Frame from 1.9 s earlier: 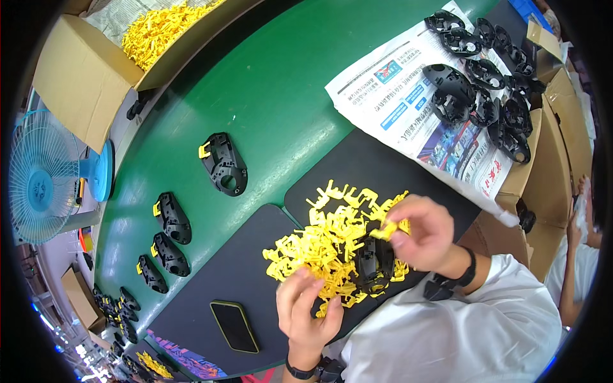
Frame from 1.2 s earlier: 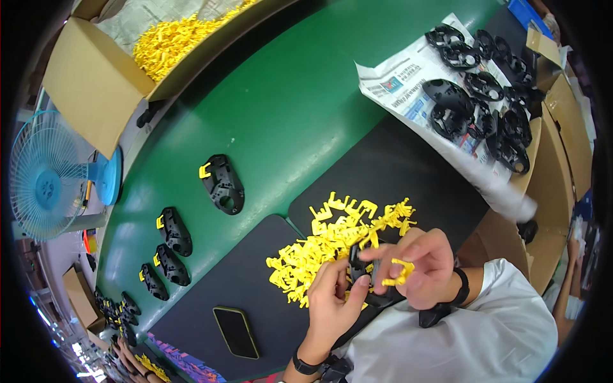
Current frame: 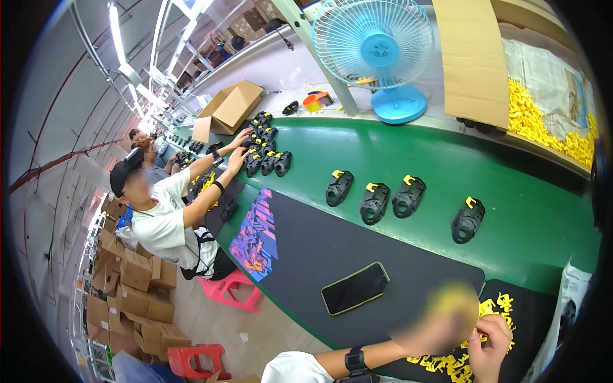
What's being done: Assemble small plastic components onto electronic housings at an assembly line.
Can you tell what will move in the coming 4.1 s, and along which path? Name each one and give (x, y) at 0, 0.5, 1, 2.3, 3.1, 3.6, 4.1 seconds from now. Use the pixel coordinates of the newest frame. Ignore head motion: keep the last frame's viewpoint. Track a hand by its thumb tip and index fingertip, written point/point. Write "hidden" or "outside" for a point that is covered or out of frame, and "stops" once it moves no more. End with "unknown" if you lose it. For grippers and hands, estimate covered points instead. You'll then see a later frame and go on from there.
black plastic housing: hidden (448, 304) (442, 307) (442, 309) (498, 230) stops
black plastic housing: (568, 307) (568, 307) (568, 307) (568, 307) (568, 307) (511, 329) (428, 338)
yellow plastic clip: hidden (461, 311) (458, 307) hidden (499, 216) stops
left hand: (456, 324)/(473, 301) (437, 336)/(440, 278) (439, 336)/(443, 283) (426, 329)/(413, 300) (448, 290)/(452, 274) (467, 325)/(479, 338) (436, 338)/(449, 316)
right hand: (471, 335)/(475, 325) (450, 336)/(454, 320) (448, 337)/(447, 318) (437, 352)/(432, 339) (528, 269)/(548, 237) (515, 352)/(528, 327) (493, 305)/(495, 292)

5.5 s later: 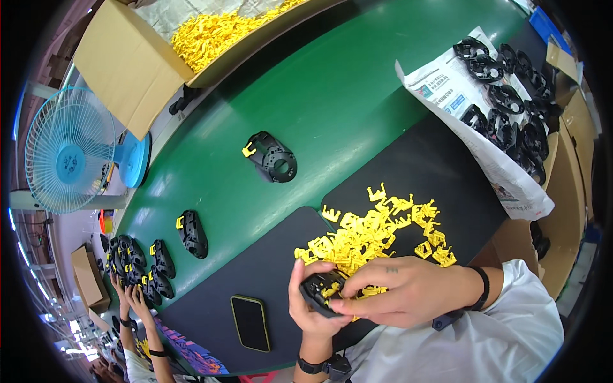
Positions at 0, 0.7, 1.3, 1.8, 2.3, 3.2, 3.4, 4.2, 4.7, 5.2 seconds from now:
black plastic housing: (324, 292) (322, 198) (320, 134) stops
black plastic housing: (498, 126) (498, 126) (495, 125) (492, 178) (351, 260) (360, 276) (382, 271) (373, 255) (373, 261) (363, 261)
yellow plastic clip: (330, 291) (310, 191) (296, 124) stops
yellow plastic clip: hidden hidden hidden hidden hidden (420, 200) (401, 234) (384, 259) (378, 267) (373, 267)
left hand: (360, 313)/(292, 260) (259, 252)/(260, 211) (309, 285)/(303, 264) (387, 309)/(369, 249) (356, 288)/(330, 227) (354, 297)/(353, 241) (380, 297)/(373, 233) (397, 279)/(359, 224) (399, 293)/(355, 230) (401, 285)/(350, 233)
right hand: (365, 318)/(337, 309) (306, 258)/(285, 245) (494, 153)/(491, 122) (545, 220)/(553, 162) (417, 201)/(411, 188) (432, 198)/(429, 195) (415, 233)/(410, 225) (404, 267)/(398, 252) (404, 286)/(397, 282) (405, 284)/(388, 280)

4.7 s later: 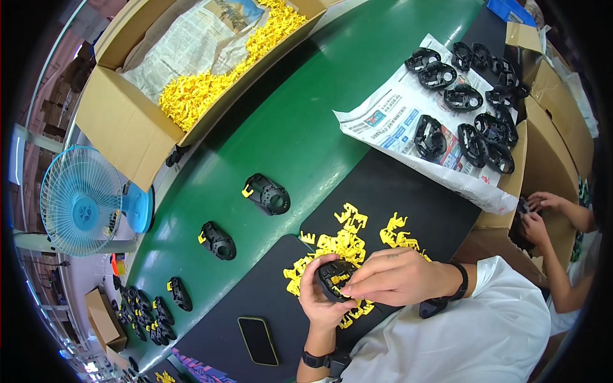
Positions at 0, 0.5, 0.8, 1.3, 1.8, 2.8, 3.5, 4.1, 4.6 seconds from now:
black plastic housing: (335, 280) (325, 281) (322, 276) (312, 265) (312, 156) (289, 183) stops
black plastic housing: (430, 138) (430, 138) (430, 138) (430, 138) (430, 138) (307, 302) (308, 285) (315, 284) (342, 212)
yellow plastic clip: (339, 284) (335, 285) (327, 282) (318, 273) (294, 155) (274, 175) stops
yellow plastic clip: hidden hidden hidden hidden hidden hidden (329, 283) (327, 289) (338, 213)
left hand: (360, 304)/(315, 257) (361, 297)/(308, 260) (352, 285)/(299, 269) (342, 285)/(285, 258) (282, 268)/(281, 255) (278, 316)/(293, 274) (299, 309)/(277, 267) (320, 298)/(283, 271) (330, 262)/(279, 243)
right hand: (361, 297)/(348, 295) (362, 295)/(339, 294) (366, 300)/(336, 294) (360, 293)/(328, 286) (314, 176)/(310, 146) (331, 286)/(318, 275) (318, 291)/(306, 283) (324, 301)/(303, 297) (337, 262)/(324, 250)

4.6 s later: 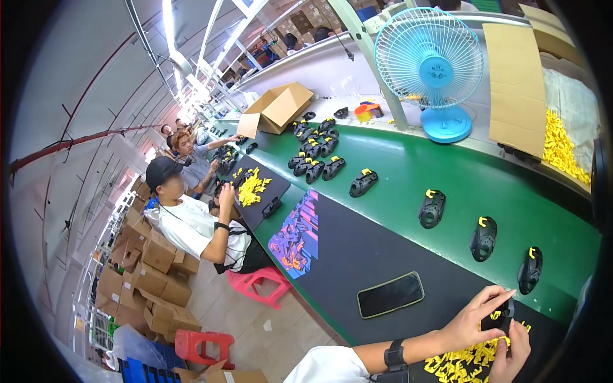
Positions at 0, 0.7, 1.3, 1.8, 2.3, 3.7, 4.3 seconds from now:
black plastic housing: (498, 318) (511, 330) (538, 274) stops
black plastic housing: hidden hidden hidden hidden (479, 363) (482, 345) (487, 327)
yellow plastic clip: (495, 315) (518, 319) (547, 257) stops
yellow plastic clip: hidden hidden hidden hidden hidden (468, 361) (478, 340)
left hand: (495, 332)/(511, 288) (508, 331)/(521, 300) (474, 317)/(476, 308) (481, 327)/(481, 322) outside/(515, 326) (502, 306)/(514, 310) (489, 347)/(511, 291)
right hand: (502, 338)/(509, 324) (511, 342)/(524, 322) unknown

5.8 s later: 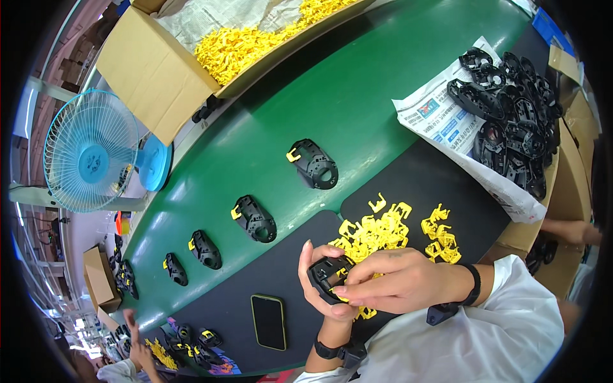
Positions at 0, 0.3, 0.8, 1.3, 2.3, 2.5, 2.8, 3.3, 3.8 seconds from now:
black plastic housing: (330, 279) (320, 287) (318, 242) (350, 139) stops
black plastic housing: (471, 98) (471, 98) (471, 98) (443, 147) (330, 279) (341, 276) (357, 265) (351, 266) (350, 268)
yellow plastic clip: (340, 292) (327, 282) (307, 266) (331, 127) stops
yellow plastic clip: hidden hidden hidden hidden hidden (383, 222) (362, 272) (359, 276) (358, 273)
left hand: (342, 320)/(301, 241) (337, 337)/(285, 258) (289, 284)/(293, 220) (295, 275)/(300, 245) (291, 292)/(316, 254) (291, 284)/(324, 250) (361, 282)/(333, 242) (369, 288)/(328, 245) (365, 294)/(327, 244)
right hand: (356, 302)/(345, 297) (358, 315)/(336, 309) (342, 279)/(314, 263) (448, 106)/(447, 76) (386, 213)/(372, 204) (384, 231)/(379, 222) (373, 282)/(368, 278) (378, 278)/(371, 273) (379, 280)/(360, 278)

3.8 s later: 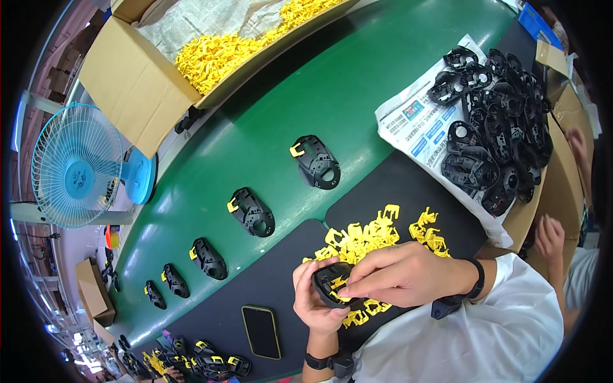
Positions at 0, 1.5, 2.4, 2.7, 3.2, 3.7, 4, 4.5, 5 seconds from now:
black plastic housing: (334, 284) (404, 358) (453, 174) (382, 131) (334, 134) (334, 153) stops
yellow plastic clip: (341, 291) (398, 363) (486, 233) (384, 149) (322, 137) (313, 148) stops
left hand: (351, 311)/(310, 259) (384, 360)/(347, 299) (155, 335)/(144, 325) (202, 302)/(188, 289) (260, 252)/(245, 236) (274, 237)/(261, 221) (280, 230)/(267, 213) (286, 222)/(275, 206) (294, 213)/(282, 197)
right hand: (365, 297)/(343, 296) (393, 352)/(394, 348) (429, 175)/(415, 134) (371, 134)/(360, 108) (330, 129)/(328, 106) (442, 172)/(429, 151) (443, 167)/(430, 149) (434, 160)/(423, 139) (434, 166)/(427, 146)

